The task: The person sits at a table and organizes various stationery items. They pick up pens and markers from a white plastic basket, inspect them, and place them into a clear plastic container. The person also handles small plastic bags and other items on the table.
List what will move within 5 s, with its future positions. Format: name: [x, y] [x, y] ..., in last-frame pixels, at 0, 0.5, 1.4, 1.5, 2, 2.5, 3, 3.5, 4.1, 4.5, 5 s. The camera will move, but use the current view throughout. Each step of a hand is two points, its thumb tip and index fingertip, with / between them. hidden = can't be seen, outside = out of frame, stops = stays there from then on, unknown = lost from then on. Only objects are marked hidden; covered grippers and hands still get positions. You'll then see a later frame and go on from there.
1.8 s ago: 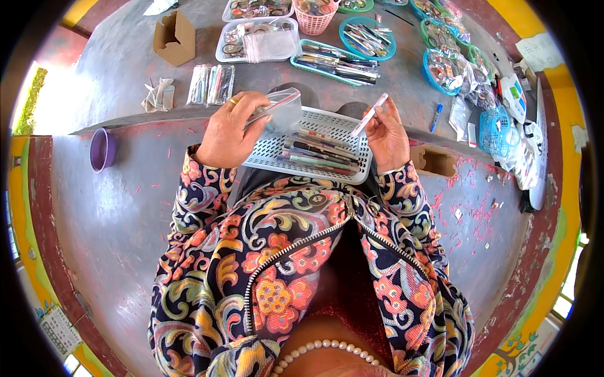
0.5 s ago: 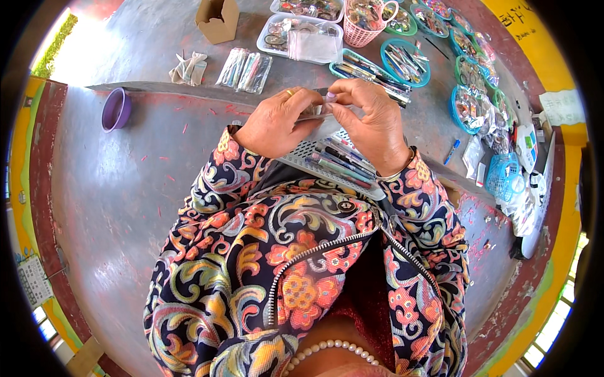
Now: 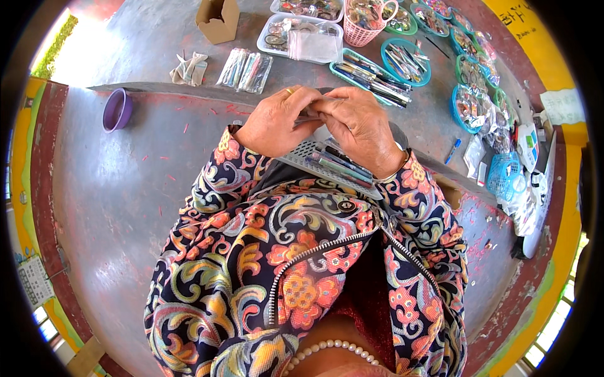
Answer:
clear zip bag: [313, 115] [329, 120] [329, 115] [329, 115] [327, 117] [329, 117] [329, 116] [329, 120] [318, 115] [326, 118] [332, 116]
white pen with red markings: hidden hidden [341, 146] [342, 145] [389, 139] [402, 137] [397, 137] [371, 95] [323, 105] hidden hidden
left hand: [315, 123]/[321, 100] [316, 121]/[324, 107] [313, 122]/[317, 104] [314, 121]/[317, 103] [311, 121]/[316, 102] [311, 120]/[316, 101] [311, 121]/[317, 103] [314, 124]/[319, 105] [312, 122]/[317, 103] [313, 122]/[333, 106] [315, 125]/[323, 109]
right hand: [326, 117]/[320, 108] [353, 114]/[343, 95] [353, 151]/[353, 145] [353, 151]/[355, 146] [389, 143]/[397, 116] [413, 135]/[415, 125] [414, 132]/[412, 128] [400, 95]/[413, 75] [335, 107]/[332, 100] [345, 103]/[341, 94] [368, 112]/[368, 102]

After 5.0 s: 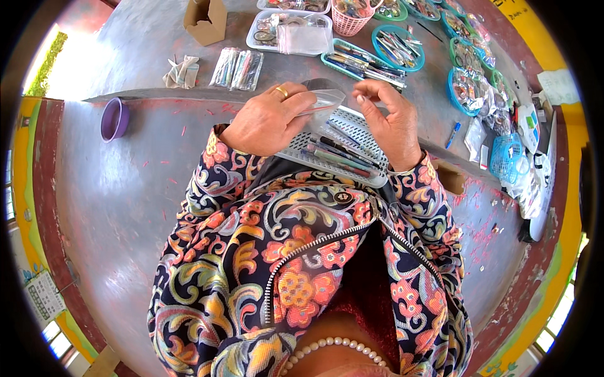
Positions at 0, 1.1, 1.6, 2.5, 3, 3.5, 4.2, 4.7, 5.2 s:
clear pen with blue trim: hidden [387, 127] [388, 123] [336, 84] [312, 101] hidden hidden hidden hidden
black pen with pink dots: [344, 152] [344, 152] [344, 152] [344, 152] [344, 152] [344, 152] [341, 147] [357, 137] [403, 122]
right hand: [359, 99]/[358, 88] [404, 121]/[403, 114] [407, 120]/[404, 118] [340, 88]/[339, 60] [323, 102]/[318, 88] [325, 107]/[324, 94] [345, 152]/[346, 140] [360, 146]/[360, 140] [414, 116]/[417, 101]

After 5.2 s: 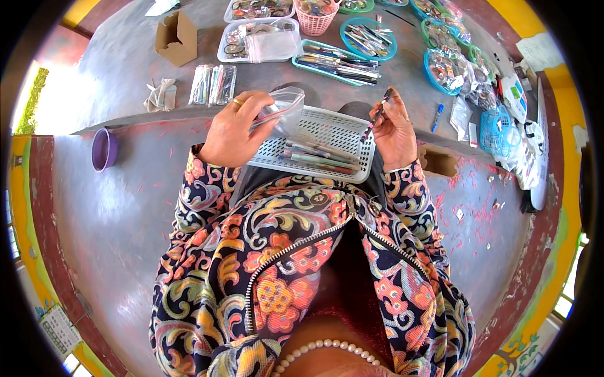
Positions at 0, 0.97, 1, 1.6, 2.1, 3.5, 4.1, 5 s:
black pen with pink dots: [377, 113] [342, 81] [333, 80] hidden hidden hidden hidden hidden
white pen with translucent cap: hidden hidden hidden hidden hidden [346, 123] [375, 109] [304, 94]
left hand: [273, 121]/[271, 99] [276, 124]/[276, 102] [276, 125]/[276, 102] [276, 124]/[275, 99] [279, 121]/[288, 100] [275, 123]/[281, 100] [272, 122]/[279, 100] [279, 124]/[283, 106]
right hand: [387, 105]/[389, 89] [366, 80]/[390, 46] [352, 80]/[375, 44] [291, 106]/[281, 93] [298, 103]/[287, 83] [349, 137]/[346, 129] [383, 110]/[379, 100] [307, 98]/[308, 80]

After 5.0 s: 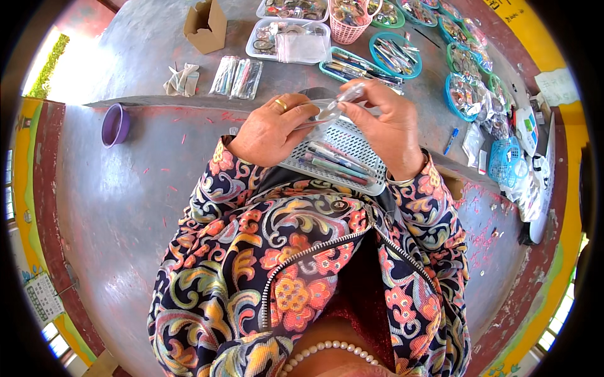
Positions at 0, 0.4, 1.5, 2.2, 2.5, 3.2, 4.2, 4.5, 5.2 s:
white pen with translucent cap: [339, 102] [325, 103] hidden hidden hidden hidden hidden hidden hidden
slim white pen: hidden hidden hidden hidden [333, 150] [382, 140] [369, 86] [333, 100] [321, 112]
left hand: [308, 127]/[315, 111] [306, 127]/[315, 110] [305, 127]/[315, 98] [308, 127]/[312, 105] stops
right hand: [342, 107]/[344, 89] [327, 113]/[328, 98] [335, 109]/[334, 95] [355, 134]/[356, 132] [341, 158]/[346, 154] [388, 132]/[391, 101] [371, 92]/[405, 60] [336, 103]/[343, 74] [344, 116]/[340, 106]

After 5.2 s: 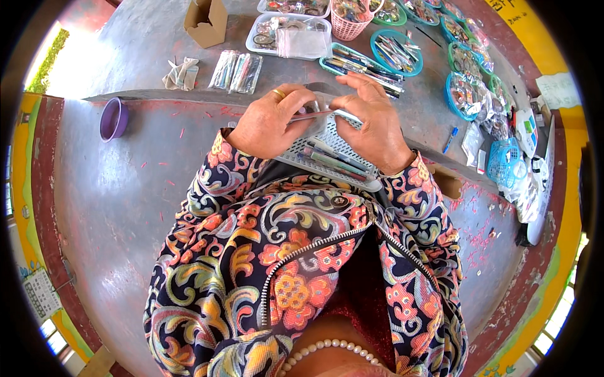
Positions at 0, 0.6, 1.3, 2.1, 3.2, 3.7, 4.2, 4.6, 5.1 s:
light blue patterned pen: hidden hidden hidden hidden [395, 131] [400, 120] [348, 99] [324, 105] [321, 109]
right hand: [344, 111]/[340, 100] [342, 119]/[339, 112] [349, 115]/[348, 107] [343, 159]/[342, 153] [404, 125]/[409, 102] [414, 117]/[422, 97] [363, 101]/[370, 77] [338, 107]/[333, 96] [334, 101]/[332, 95]

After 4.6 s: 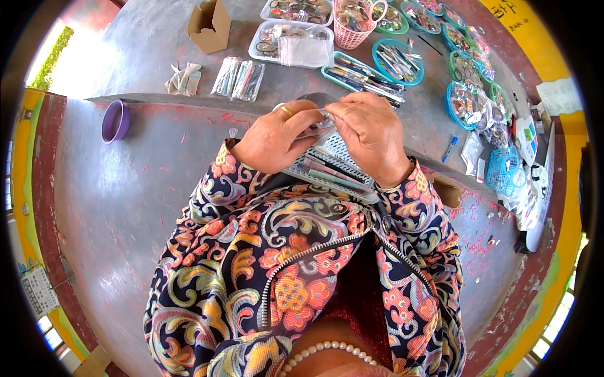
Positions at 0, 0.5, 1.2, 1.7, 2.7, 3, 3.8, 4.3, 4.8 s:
clear zip bag: [319, 126] [317, 129] [322, 123] [329, 122] [330, 121] [330, 122] [331, 125] [327, 127] [320, 130]
cream pen with clip: hidden hidden hidden hidden hidden [370, 147] [404, 119] [339, 120] [330, 126]
left hand: [312, 141]/[319, 117] [312, 140]/[319, 116] [312, 136]/[331, 112] [313, 140]/[328, 122] [315, 140]/[325, 117] stops
right hand: [338, 119]/[333, 109] [334, 114]/[332, 107] [345, 116]/[344, 118] [347, 112]/[347, 115] [342, 158]/[345, 153] [369, 148]/[377, 112] [428, 119]/[457, 99] [346, 123]/[346, 94] [343, 127]/[334, 108]

